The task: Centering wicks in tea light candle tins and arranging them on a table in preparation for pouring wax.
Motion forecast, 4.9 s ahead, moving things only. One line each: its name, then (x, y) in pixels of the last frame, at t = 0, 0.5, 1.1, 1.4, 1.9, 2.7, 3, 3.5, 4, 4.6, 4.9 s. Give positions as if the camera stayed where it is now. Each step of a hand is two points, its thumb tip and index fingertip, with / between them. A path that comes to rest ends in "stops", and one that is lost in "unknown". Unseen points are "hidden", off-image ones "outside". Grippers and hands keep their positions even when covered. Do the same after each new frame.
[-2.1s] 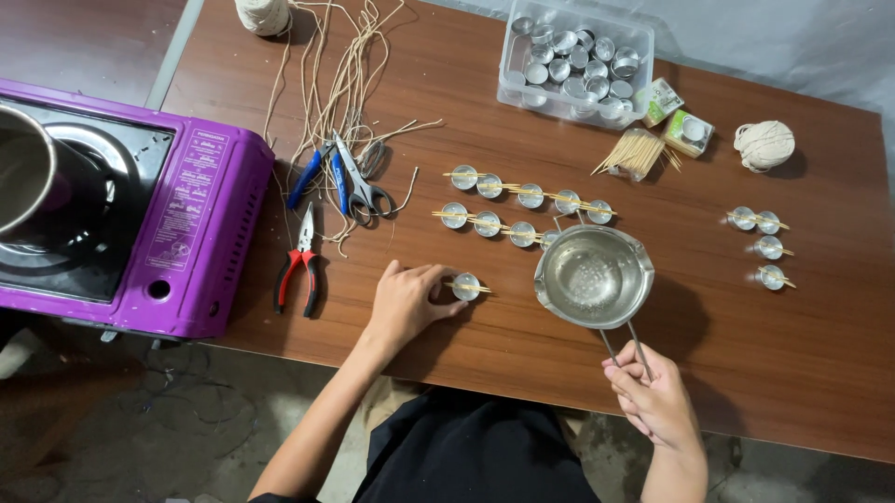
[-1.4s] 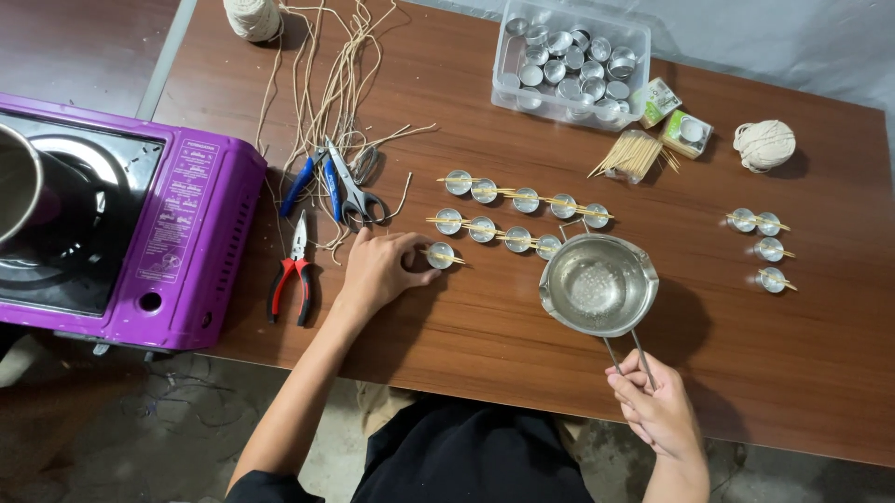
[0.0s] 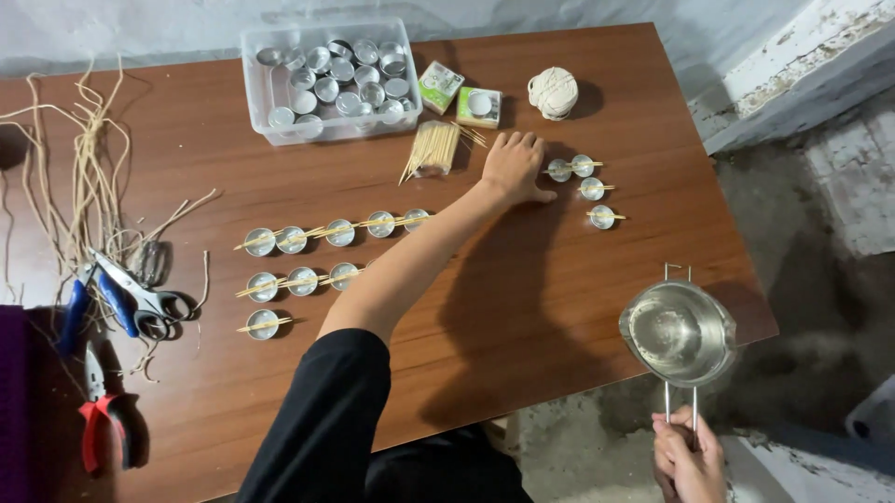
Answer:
steel wax pouring pot: (678, 333) (671, 328) (596, 309) (498, 307) (440, 320) (421, 317) (415, 318) (412, 320) stops
tea light tin with toothpicks: (559, 170) (553, 184) (434, 310) (355, 370) (341, 381) (338, 384) (341, 382) (345, 379) stops
left hand: (554, 199)/(537, 150) (554, 203)/(547, 171) (435, 324)/(429, 287) (367, 380)/(353, 346) (341, 391)/(338, 375) (338, 396)/(333, 374) (342, 393)/(336, 374) stops
right hand: (661, 424)/(670, 428) (652, 422)/(656, 428) (596, 409)/(610, 415) (523, 401)/(536, 405) (477, 408)/(490, 411) (460, 400)/(475, 408) (455, 398)/(470, 406) stops

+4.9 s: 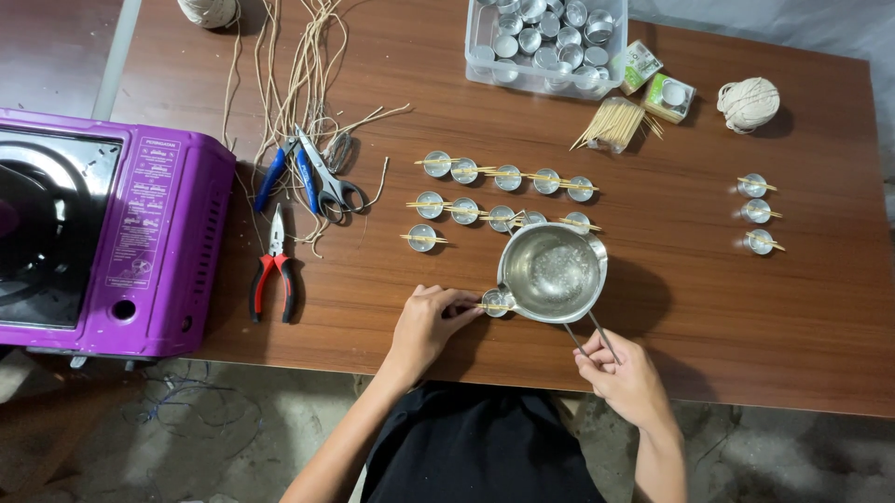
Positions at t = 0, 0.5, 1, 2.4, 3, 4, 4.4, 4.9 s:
steel wax pouring pot: (552, 272) (552, 272) (553, 272) (647, 273) (710, 294) (851, 417) (849, 406) (801, 347)
tea light tin with toothpicks: (495, 303) (496, 303) (496, 303) (468, 258) (462, 248) stops
tea light tin with toothpicks: (759, 242) (759, 242) (759, 242) (759, 242) (759, 242) (759, 242) (756, 249) (662, 269)
left hand: (482, 313)/(476, 303) (482, 313)/(477, 300) (482, 313)/(477, 300) (476, 274)/(467, 241) (466, 267)/(453, 223) (719, 252)/(764, 229) (738, 263)/(754, 235) (683, 268)/(654, 251)
right hand: (576, 357)/(590, 366) (575, 357)/(590, 367) (576, 356)/(591, 367) (644, 366)/(660, 372) (690, 387)/(699, 389) (792, 486)/(804, 497) (792, 477)/(801, 488) (759, 435)/(771, 438)

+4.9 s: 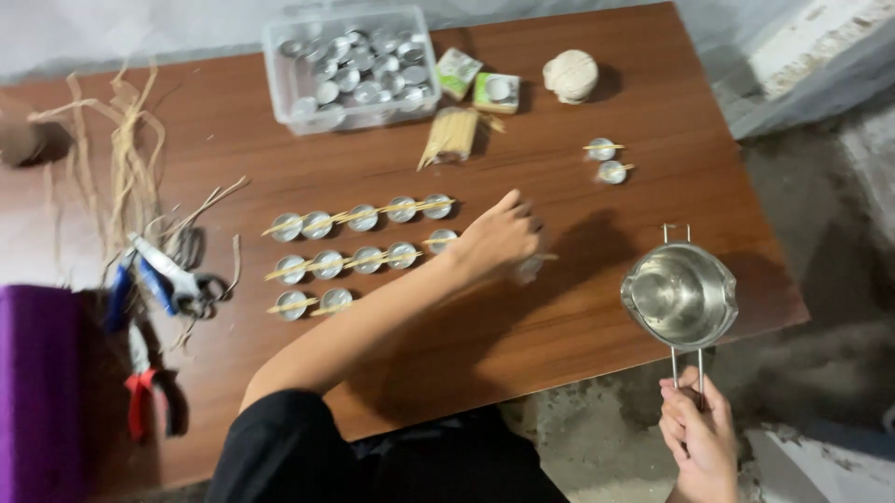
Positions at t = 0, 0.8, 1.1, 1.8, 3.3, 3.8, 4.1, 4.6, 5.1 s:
steel wax pouring pot: (680, 295) (506, 276) (496, 281) (482, 286) (466, 290) stops
tea light tin with toothpicks: (527, 265) (405, 338) stops
left hand: (551, 255)/(522, 248) (421, 355)/(399, 311) (395, 346)/(385, 339) (382, 350)/(381, 340) (365, 352)/(359, 344) stops
right hand: (669, 392)/(678, 391) (536, 366)/(552, 368) (528, 371)/(544, 371) (516, 373)/(529, 372) (503, 370)/(517, 378) stops

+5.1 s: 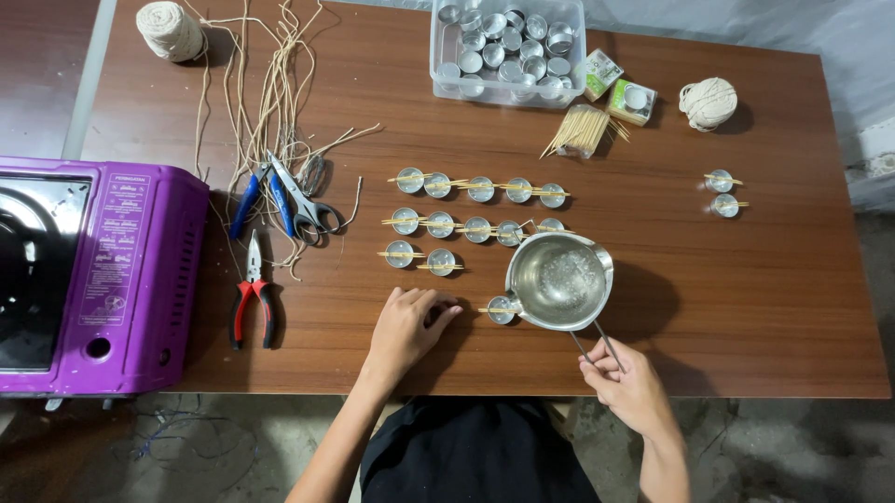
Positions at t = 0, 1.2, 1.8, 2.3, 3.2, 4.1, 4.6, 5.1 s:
steel wax pouring pot: (559, 281) (597, 282) (598, 284) (626, 284) (807, 354) (778, 332) (742, 319) (645, 288)
tea light tin with toothpicks: (501, 310) (485, 286) (476, 271) stops
tea light tin with toothpicks: (726, 205) (726, 205) (726, 205) (726, 205) (726, 205) (703, 221) (620, 282) (528, 296)
left hand: (458, 311)/(450, 305) (489, 305)/(485, 268) (483, 286)/(475, 254) (479, 299)/(474, 243) (714, 226)/(688, 191) (694, 236)/(674, 212) (608, 298)/(595, 265) (521, 309)/(504, 280)
right hand: (582, 365)/(594, 374) (608, 368)/(622, 375) (610, 372)/(623, 379) (632, 374)/(646, 379) (765, 438)/(768, 440) (748, 415)/(757, 420) (720, 409)/(727, 414) (647, 383)/(660, 391)

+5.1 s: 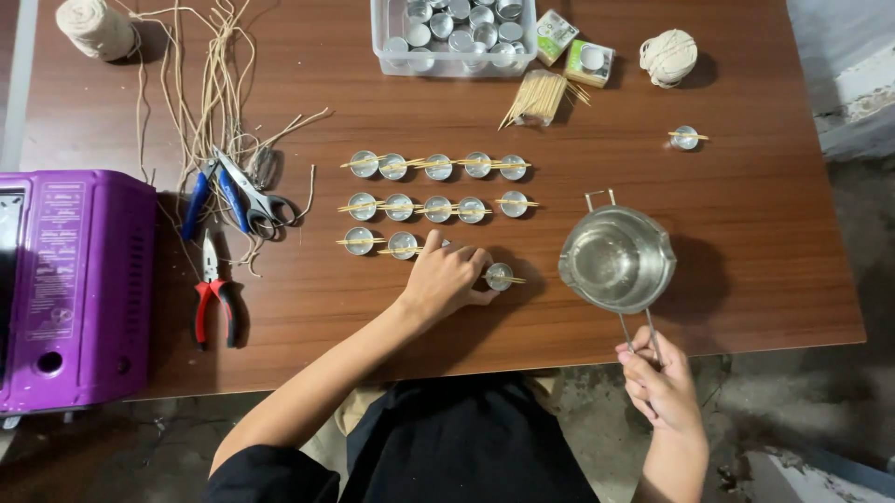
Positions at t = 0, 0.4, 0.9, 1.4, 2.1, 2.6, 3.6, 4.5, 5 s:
steel wax pouring pot: (617, 258) (592, 254) (578, 253) (574, 253) (572, 254) (573, 254) (572, 254) (562, 252) (558, 250)
left hand: (495, 289)/(475, 262) (491, 294)/(467, 258) (501, 291)/(487, 271) (486, 278)/(487, 272) (508, 304)/(489, 278) (497, 286)/(486, 277) (495, 284)/(481, 270) (498, 299)/(485, 260) (495, 298)/(482, 256)
right hand: (623, 353)/(637, 360) (600, 346)/(615, 350) (590, 341)/(603, 347) (588, 340)/(602, 348) (587, 341)/(599, 347) (588, 341)/(600, 349) (587, 340)/(598, 348) (578, 338)/(589, 346) (576, 336)/(587, 348)

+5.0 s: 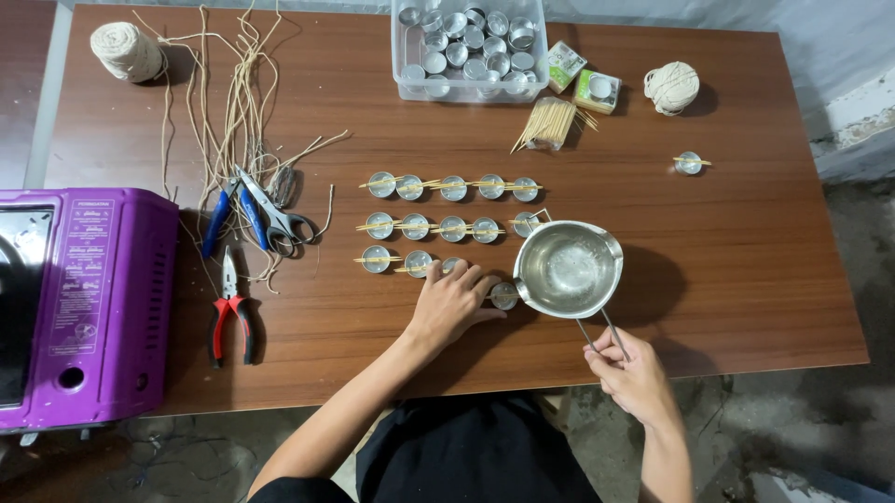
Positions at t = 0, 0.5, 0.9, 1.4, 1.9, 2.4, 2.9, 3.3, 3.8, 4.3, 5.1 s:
steel wax pouring pot: (568, 268) (565, 269) (563, 269) (564, 269) (563, 268) (565, 268) (565, 268) (564, 268) (570, 264) (596, 263) (610, 264)
tea light tin with toothpicks: (503, 295) (506, 296) (506, 295) (507, 294) (506, 294) (507, 293) (506, 293) (507, 293) (506, 292) (504, 287) (493, 268)
left hand: (506, 315)/(494, 273) (508, 313)/(495, 275) (508, 313)/(496, 275) (507, 313)/(496, 275) (508, 312)/(496, 275) (509, 313)/(496, 275) (509, 311)/(495, 274) (509, 311)/(496, 275) (509, 310)/(494, 275) (508, 304)/(496, 267) (498, 285)/(482, 255)
right hand: (586, 353)/(598, 365) (585, 352)/(598, 362) (582, 351)/(597, 364) (583, 351)/(597, 362) (583, 352)/(595, 363) (584, 351)/(595, 363) (584, 351)/(597, 363) (585, 351)/(597, 361) (588, 347)/(599, 357) (609, 351)/(622, 359) (621, 352)/(633, 360)

